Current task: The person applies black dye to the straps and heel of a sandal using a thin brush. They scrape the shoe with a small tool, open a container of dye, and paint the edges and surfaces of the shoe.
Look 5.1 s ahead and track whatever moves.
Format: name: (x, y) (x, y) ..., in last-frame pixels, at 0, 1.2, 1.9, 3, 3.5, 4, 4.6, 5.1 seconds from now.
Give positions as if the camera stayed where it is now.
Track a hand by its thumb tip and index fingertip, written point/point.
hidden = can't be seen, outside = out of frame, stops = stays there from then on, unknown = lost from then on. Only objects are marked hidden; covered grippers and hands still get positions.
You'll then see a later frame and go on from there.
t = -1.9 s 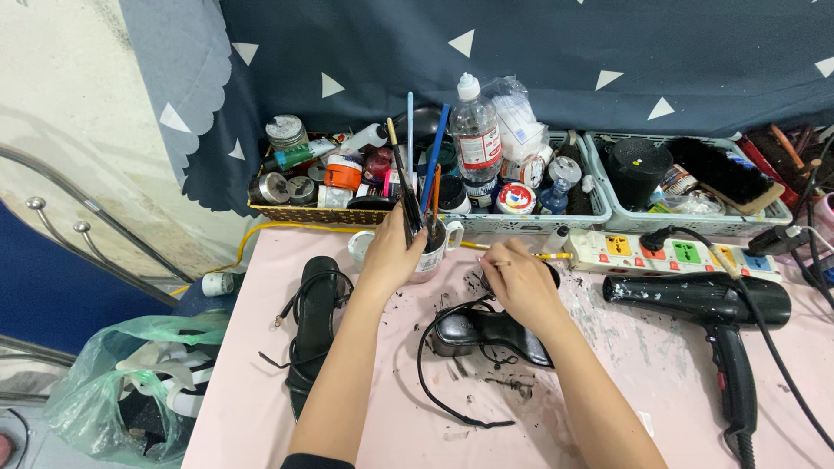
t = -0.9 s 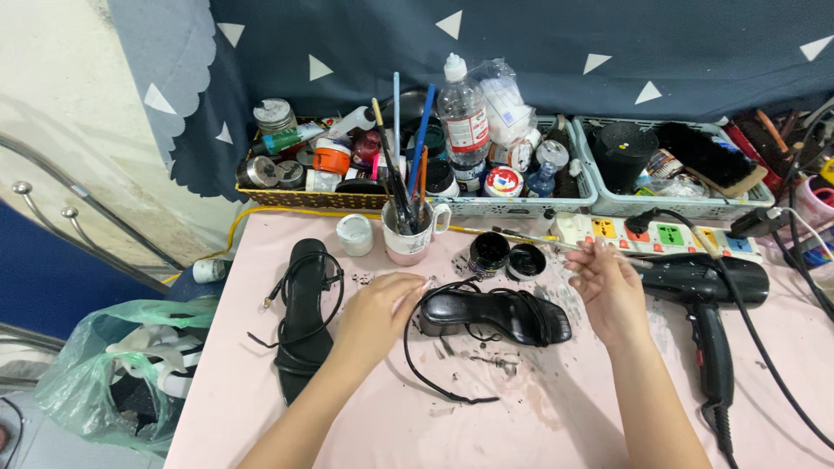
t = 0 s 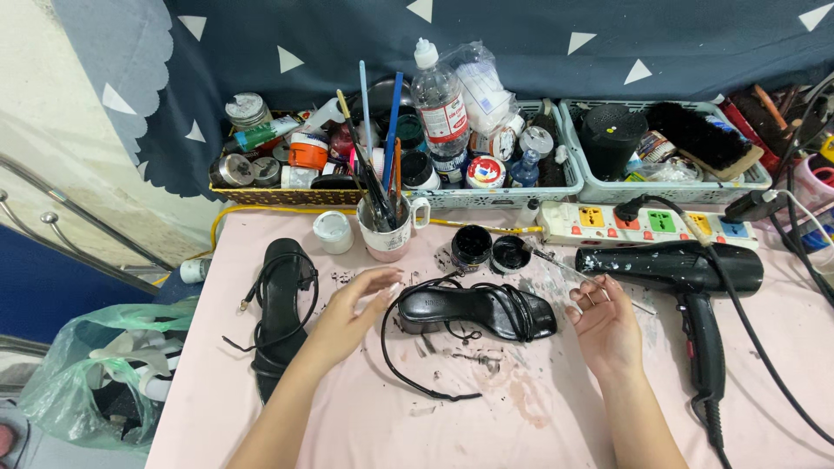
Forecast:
black strappy heeled sandal: (477, 313) (471, 300) (472, 299) (494, 330) (483, 329) (473, 325) (470, 324) (464, 316)
thin clear-handled brush: (589, 279) (590, 283) (579, 281) (576, 294) (584, 297) (543, 268) (518, 274) (507, 283)
left hand: (399, 300)/(401, 274) (411, 295)/(398, 272) (418, 301)/(388, 292) (444, 330)/(423, 277) (435, 339)/(416, 284) (437, 346)/(419, 291) (380, 282)/(407, 278) (385, 287)/(388, 278)
right hand: (611, 283)/(599, 284) (590, 286)/(588, 282) (589, 282)/(581, 282) (585, 292)/(576, 294) (590, 294)/(582, 292) (525, 303)/(542, 304) (491, 295)/(516, 292) (479, 301)/(501, 298)

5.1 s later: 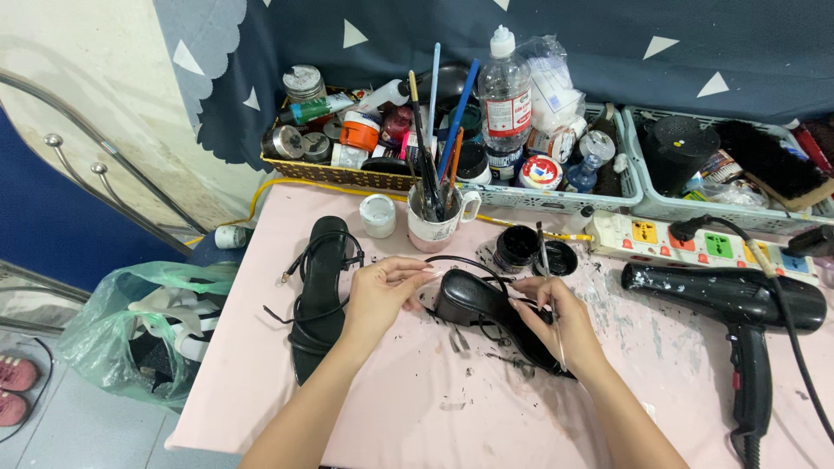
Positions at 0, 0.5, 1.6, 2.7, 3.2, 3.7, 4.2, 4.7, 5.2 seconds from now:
black strappy heeled sandal: (502, 317) (503, 318) (515, 327) (517, 338) (517, 336) (514, 337) (515, 339) (514, 339) (510, 345)
thin clear-handled brush: (550, 289) (524, 281) (568, 271) (589, 247) (568, 238) (611, 264) (618, 267) (619, 266) (618, 275)
shallow white dye lid with black inside: (556, 258) (556, 258) (556, 258) (556, 258) (556, 258) (556, 258) (556, 258) (556, 258) (561, 280)
left hand: (426, 276)/(429, 268) (458, 264)/(454, 254) (494, 278)/(495, 272) (501, 283)/(504, 269) (499, 283)/(510, 269) (497, 285)/(508, 272) (497, 286)/(507, 272) (497, 285)/(508, 271) (489, 293)/(494, 283)
right hand: (518, 303)/(542, 303) (513, 294)/(527, 290) (527, 277)/(555, 283) (559, 247)/(559, 238) (549, 237)/(549, 233) (596, 265)/(593, 264) (597, 269)/(593, 270) (602, 269)/(597, 269) (606, 274)/(604, 279)

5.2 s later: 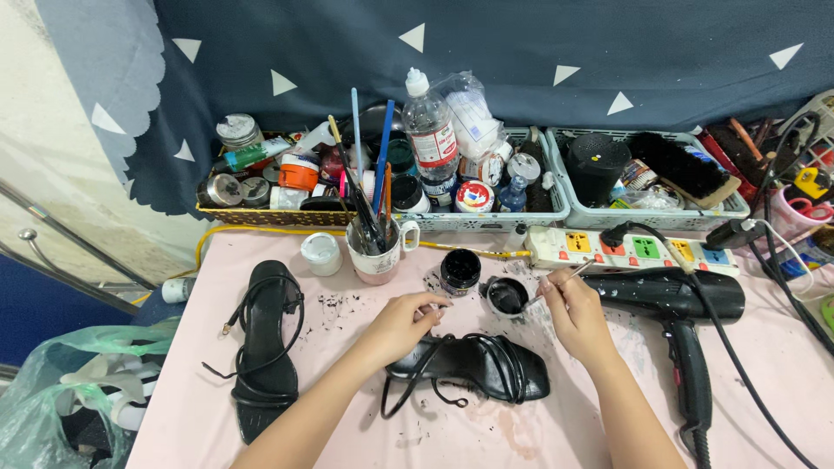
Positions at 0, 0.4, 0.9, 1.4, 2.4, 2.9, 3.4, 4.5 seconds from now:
thin clear-handled brush: (558, 284) (510, 281) (456, 266) (408, 263) (370, 263) (377, 266) (376, 266) (453, 274)
shallow white dye lid with black inside: (506, 296) (468, 309) (415, 287) (420, 281) (413, 274) stops
black paintbrush with gold tip: (352, 179) (352, 179) (352, 179) (352, 179) (351, 170) (455, 168) (475, 141) (316, 187)
left hand: (441, 316)/(446, 306) (432, 319)/(433, 303) (409, 302)/(415, 305) (416, 276)/(395, 253) (370, 270)/(377, 263) (375, 266)/(379, 265) (378, 268)/(379, 267) (389, 328)/(390, 303)
right hand: (547, 284)/(546, 289) (493, 289)/(487, 292) (448, 269)/(444, 268) (423, 268)/(420, 258) (349, 199)/(365, 181) (439, 187)/(450, 174) (439, 172)/(451, 164) (440, 271)/(446, 267)

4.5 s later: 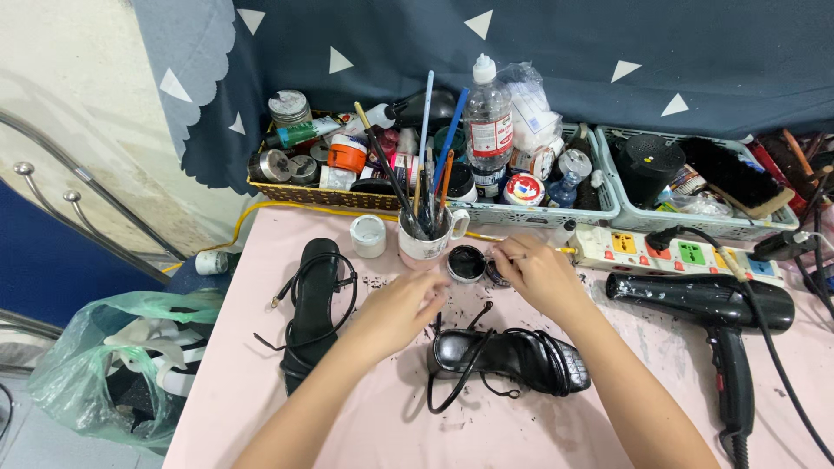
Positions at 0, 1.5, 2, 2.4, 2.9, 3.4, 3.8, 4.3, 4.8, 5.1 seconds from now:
black strappy heeled sandal: (508, 358) (507, 346) (503, 335) stops
thin clear-handled brush: (508, 261) (501, 241) (505, 239) (501, 241) (499, 235) (511, 240) (510, 243) (528, 246) (524, 251) (534, 245)
shallow white dye lid with black inside: (467, 263) (467, 263) (467, 263) (467, 263) (467, 251) (471, 271) (472, 268) (483, 264) (486, 256) (481, 247)
small black dye jar: (499, 274) (499, 274) (499, 274) (499, 274) (499, 274) (499, 274) (499, 274) (499, 274) (499, 274) (526, 257)
left hand: (441, 309)/(442, 284) (437, 360)/(453, 310) (437, 354)/(445, 301) (440, 356)/(445, 303) (441, 353)/(451, 306) stops
right hand: (496, 256)/(501, 253) (504, 223)/(506, 234) (506, 224)/(508, 238) (496, 231)/(495, 243) (493, 232)/(492, 239) (505, 226)/(508, 245) (492, 236)/(495, 243) (517, 242)/(523, 249) (513, 243)/(511, 254) (529, 238)/(526, 246)

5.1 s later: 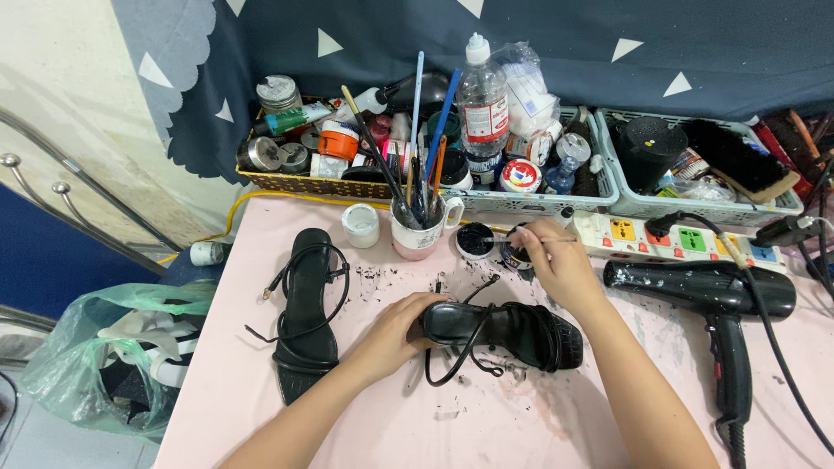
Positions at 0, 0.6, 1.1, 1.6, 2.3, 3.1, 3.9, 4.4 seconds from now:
thin clear-handled brush: (528, 240) (601, 271) (542, 270) (629, 283) (531, 272) (604, 350) (586, 368) (584, 363)
right hand: (522, 232)/(520, 240) (593, 269)/(597, 264) (534, 273)/(531, 263) (622, 277)/(622, 280) (517, 264)/(517, 255) (600, 342)/(603, 345) (568, 352)/(583, 360) (570, 352)/(582, 361)

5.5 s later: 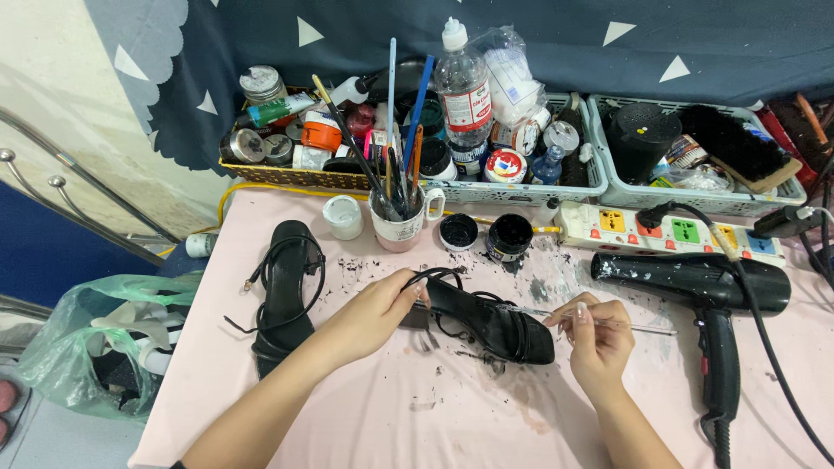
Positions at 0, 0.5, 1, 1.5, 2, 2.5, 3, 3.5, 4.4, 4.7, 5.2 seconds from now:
black strappy heeled sandal: (480, 320) (476, 321) (472, 317) (474, 317) (468, 307) stops
thin clear-handled brush: (586, 320) (602, 319) (585, 322) (584, 316) (568, 327) (553, 336) (549, 343) (546, 352) (535, 342) (529, 351) (556, 349)
left hand: (420, 287)/(418, 295) (432, 258)/(429, 240) (388, 283)/(399, 276) (406, 328)/(409, 274) (396, 322)/(404, 278) stops
right hand: (581, 308)/(581, 318) (604, 307)/(604, 317) (585, 310)/(585, 321) (587, 304)/(587, 314) (562, 321)/(568, 325) (543, 328)/(546, 333) (534, 330)/(545, 340) (525, 345)/(537, 346) (524, 333)/(533, 342) (517, 348)/(526, 348) (540, 328)/(552, 342)

